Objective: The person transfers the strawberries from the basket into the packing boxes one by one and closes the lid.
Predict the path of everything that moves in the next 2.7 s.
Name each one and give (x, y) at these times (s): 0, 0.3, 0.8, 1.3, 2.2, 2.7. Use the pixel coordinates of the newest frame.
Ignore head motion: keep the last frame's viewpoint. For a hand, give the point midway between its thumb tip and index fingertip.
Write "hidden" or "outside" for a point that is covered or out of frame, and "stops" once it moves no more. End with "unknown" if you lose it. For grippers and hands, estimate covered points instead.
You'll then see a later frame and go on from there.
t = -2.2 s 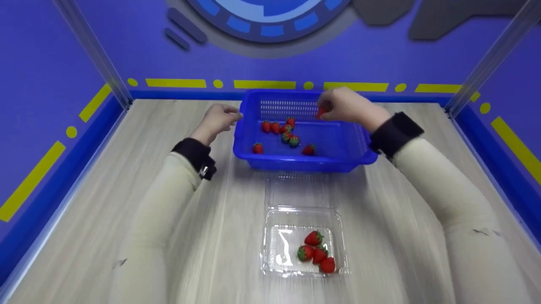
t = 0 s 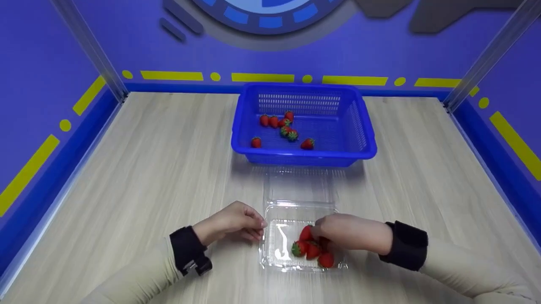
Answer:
left hand: (268, 231) (268, 231) (268, 232) (268, 230) (237, 117) (235, 110)
right hand: (327, 247) (326, 246) (325, 246) (324, 249) (330, 137) (316, 88)

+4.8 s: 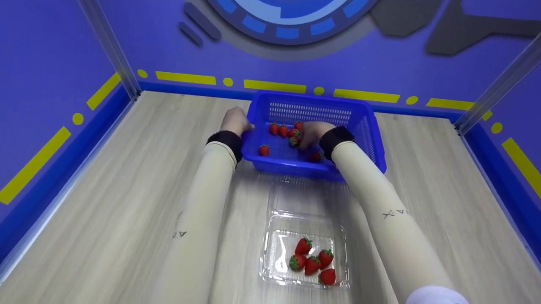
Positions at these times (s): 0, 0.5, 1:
red strawberry: (302, 144) (311, 131) (322, 117)
right hand: (308, 150) (316, 148) (324, 128)

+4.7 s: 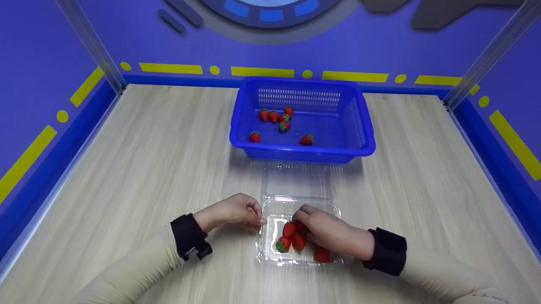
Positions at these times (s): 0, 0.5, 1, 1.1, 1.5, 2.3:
left hand: (265, 226) (266, 226) (267, 224) (265, 220) (249, 172) (238, 100)
right hand: (306, 231) (305, 236) (305, 236) (306, 234) (323, 220) (318, 85)

